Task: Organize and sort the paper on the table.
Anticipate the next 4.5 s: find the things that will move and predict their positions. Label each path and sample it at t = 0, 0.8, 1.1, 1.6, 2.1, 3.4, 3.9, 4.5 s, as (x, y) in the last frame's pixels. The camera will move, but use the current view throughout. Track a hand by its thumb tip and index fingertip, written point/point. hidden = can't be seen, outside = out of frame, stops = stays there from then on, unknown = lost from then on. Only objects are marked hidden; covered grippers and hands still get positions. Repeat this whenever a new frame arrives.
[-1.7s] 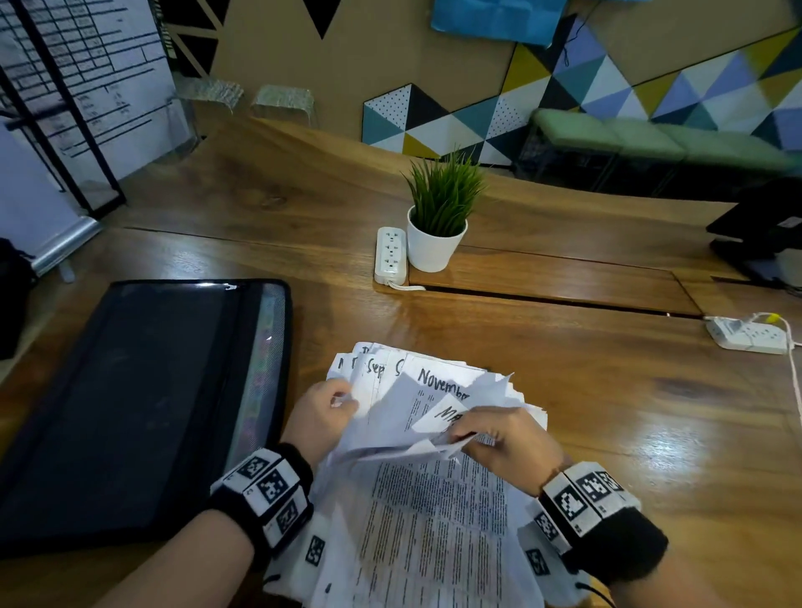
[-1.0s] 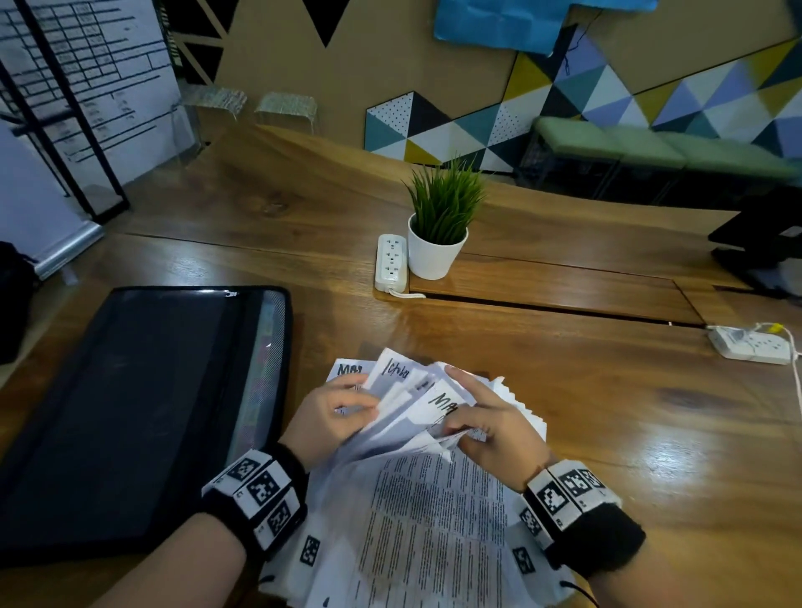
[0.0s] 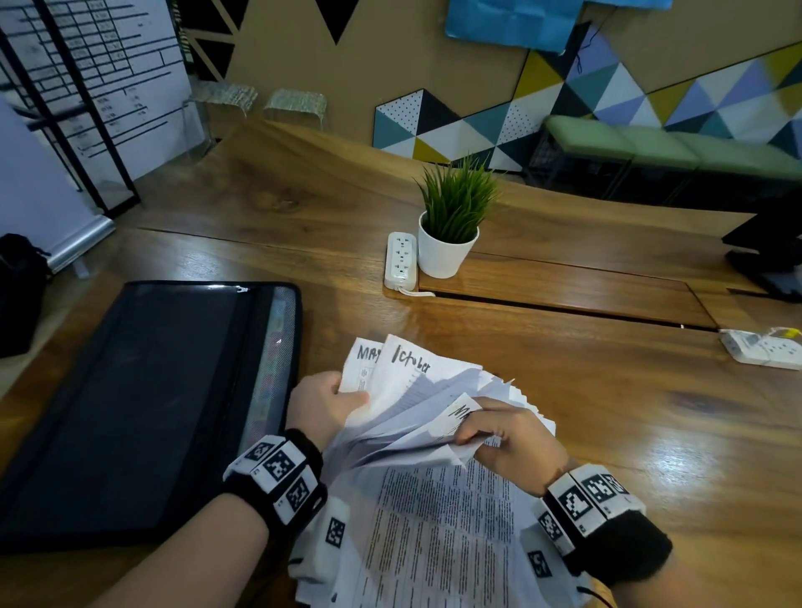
left hand: (364, 394)/(360, 386) (399, 406)/(391, 419) (391, 391)/(380, 411) (368, 376)/(359, 345) (374, 379)/(345, 403) (401, 402)/(399, 407) (365, 347)/(369, 373) (364, 382)/(370, 361)
right hand: (480, 451)/(456, 446) (470, 437)/(446, 438) (464, 436)/(445, 433) (472, 447)/(442, 425) (470, 447)/(442, 436) (474, 445)/(453, 440) (479, 448)/(449, 443) (465, 441)/(441, 435)

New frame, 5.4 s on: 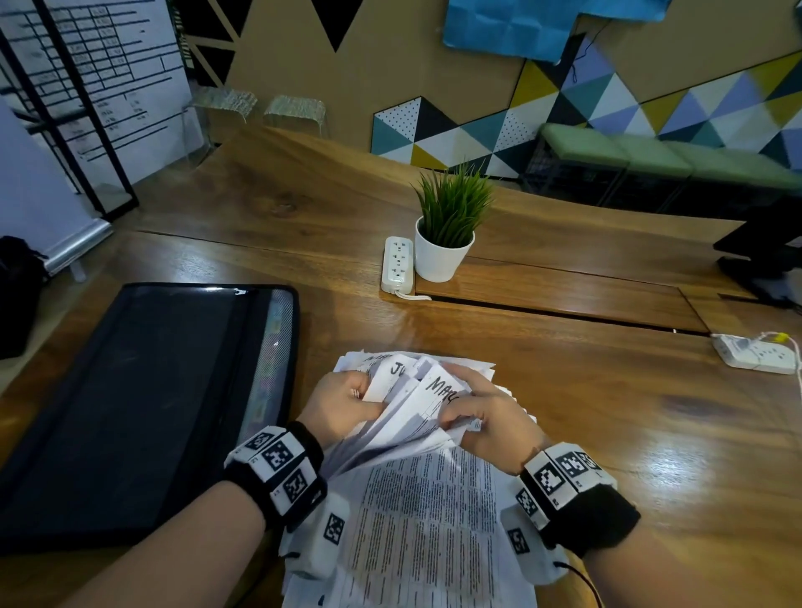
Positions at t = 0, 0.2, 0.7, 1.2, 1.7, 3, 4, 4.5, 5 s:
stack of printed papers with month labels: (420, 479) (418, 474) (421, 479) (422, 475) (420, 480) (419, 491) (421, 517) (418, 535) (422, 488)
printed sheet labeled March: hidden hidden hidden hidden hidden (348, 368) (384, 242) (373, 321) (365, 398)
left hand: (392, 409)/(368, 409) (372, 386)/(368, 387) (374, 392)/(357, 361) (389, 401)/(373, 399) (392, 393)/(384, 357) (318, 328)/(335, 342) (252, 146)/(275, 153) (280, 259)/(296, 270) (381, 369)/(388, 379)
right hand: (459, 437)/(441, 432) (459, 443)/(441, 436) (466, 455)/(441, 448) (472, 446)/(452, 436) (475, 449)/(449, 437) (456, 434)/(436, 428) (527, 445)/(503, 454) (554, 475)/(526, 488) (442, 385)/(422, 377)

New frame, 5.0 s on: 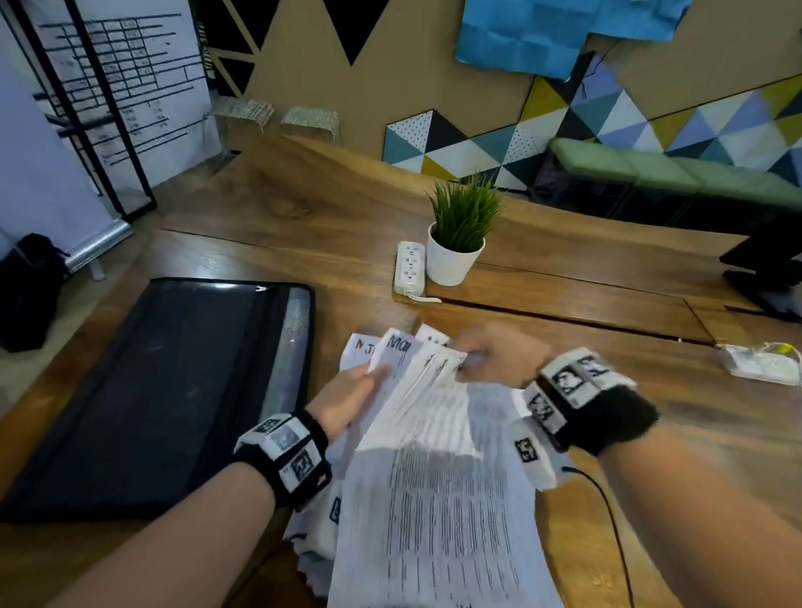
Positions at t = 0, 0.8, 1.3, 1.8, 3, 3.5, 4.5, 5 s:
left hand: (396, 361)/(401, 372) (386, 402)/(384, 373) (408, 423)/(425, 402) (370, 392)/(371, 387) (395, 408)/(402, 402) (372, 384)/(374, 378) (389, 408)/(395, 413) (389, 411)/(397, 402)
right hand: (453, 377)/(435, 369) (462, 386)/(457, 359) (441, 398)/(447, 341) (449, 429)/(437, 422) (445, 428)/(429, 421) (441, 425)/(428, 417) (442, 430)/(427, 422) (442, 432)/(431, 429)

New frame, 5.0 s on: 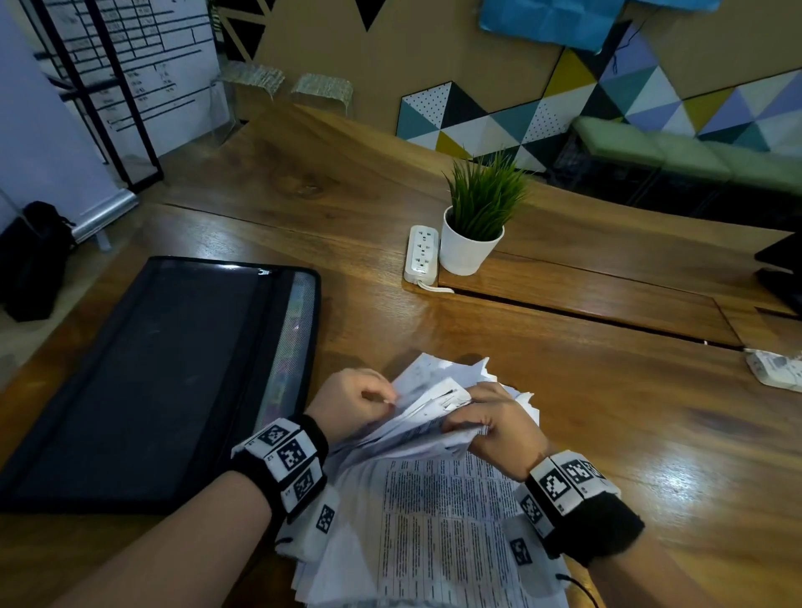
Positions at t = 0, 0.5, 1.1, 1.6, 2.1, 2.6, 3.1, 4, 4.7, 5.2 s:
left hand: (395, 411)/(403, 403) (381, 361)/(390, 351) (370, 364)/(382, 359) (383, 360)/(398, 381) (390, 383)/(381, 362) (400, 380)/(412, 383) (382, 362)/(389, 368) (385, 371)/(394, 388) (388, 361)/(375, 329) (402, 399)/(396, 387)
right hand: (451, 437)/(439, 434) (458, 436)/(435, 417) (464, 439)/(434, 429) (469, 444)/(435, 428) (472, 447)/(439, 432) (466, 440)/(435, 433) (462, 432)/(433, 425) (468, 434)/(437, 422) (459, 432)/(437, 422) (456, 429)/(436, 419)

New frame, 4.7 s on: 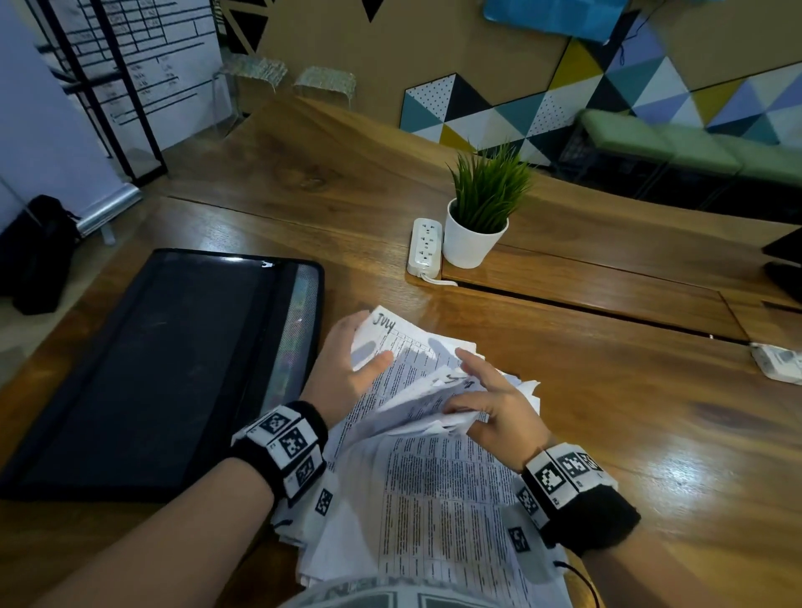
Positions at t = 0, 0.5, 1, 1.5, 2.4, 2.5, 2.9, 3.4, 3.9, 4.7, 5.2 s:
printed sheets labeled April: hidden hidden hidden hidden hidden hidden hidden hidden hidden (402, 355) (408, 335)
left hand: (391, 352)/(379, 320) (405, 391)/(399, 378) (388, 352)/(357, 376) (407, 395)/(386, 408) (387, 345)/(395, 367) (381, 343)/(373, 370) (413, 372)/(404, 338) (402, 367)/(397, 372) (386, 348)/(392, 350) (365, 381)/(359, 360) (387, 374)/(364, 387)
right hand: (462, 423)/(439, 413) (459, 421)/(439, 411) (466, 421)/(444, 406) (461, 423)/(440, 413) (458, 413)/(442, 401) (465, 418)/(445, 406) (468, 422)/(445, 407) (461, 412)/(442, 398) (457, 406)/(434, 394) (466, 425)/(438, 415) (467, 420)/(438, 409)

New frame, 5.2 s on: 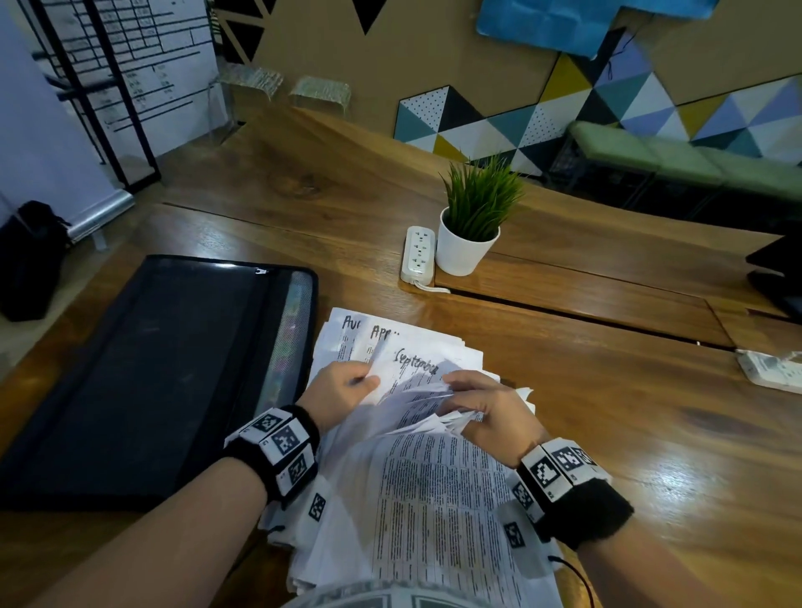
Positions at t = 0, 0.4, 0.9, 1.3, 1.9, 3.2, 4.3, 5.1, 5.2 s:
stack of printed papers with month labels: (420, 454) (422, 455) (417, 460) (409, 467) (445, 502) (419, 459) (419, 453) stops
printed sheets labeled April: (401, 341) (398, 351) (375, 334) (371, 234) (426, 289) hidden hidden hidden hidden
left hand: (380, 380)/(357, 393) (390, 379)/(390, 362) (348, 315)/(347, 313) (302, 148)/(310, 149) (365, 242)/(371, 237) (370, 375)/(357, 368) (379, 390)/(370, 378) (375, 386)/(373, 363) (386, 380)/(385, 372)
right hand: (460, 426)/(431, 415) (451, 414)/(437, 402) (438, 404)/(419, 386) (458, 386)/(443, 374) (546, 390)/(541, 384) (466, 429)/(446, 423) (435, 395)/(424, 383) (448, 398)/(429, 383) (444, 396)/(425, 377)

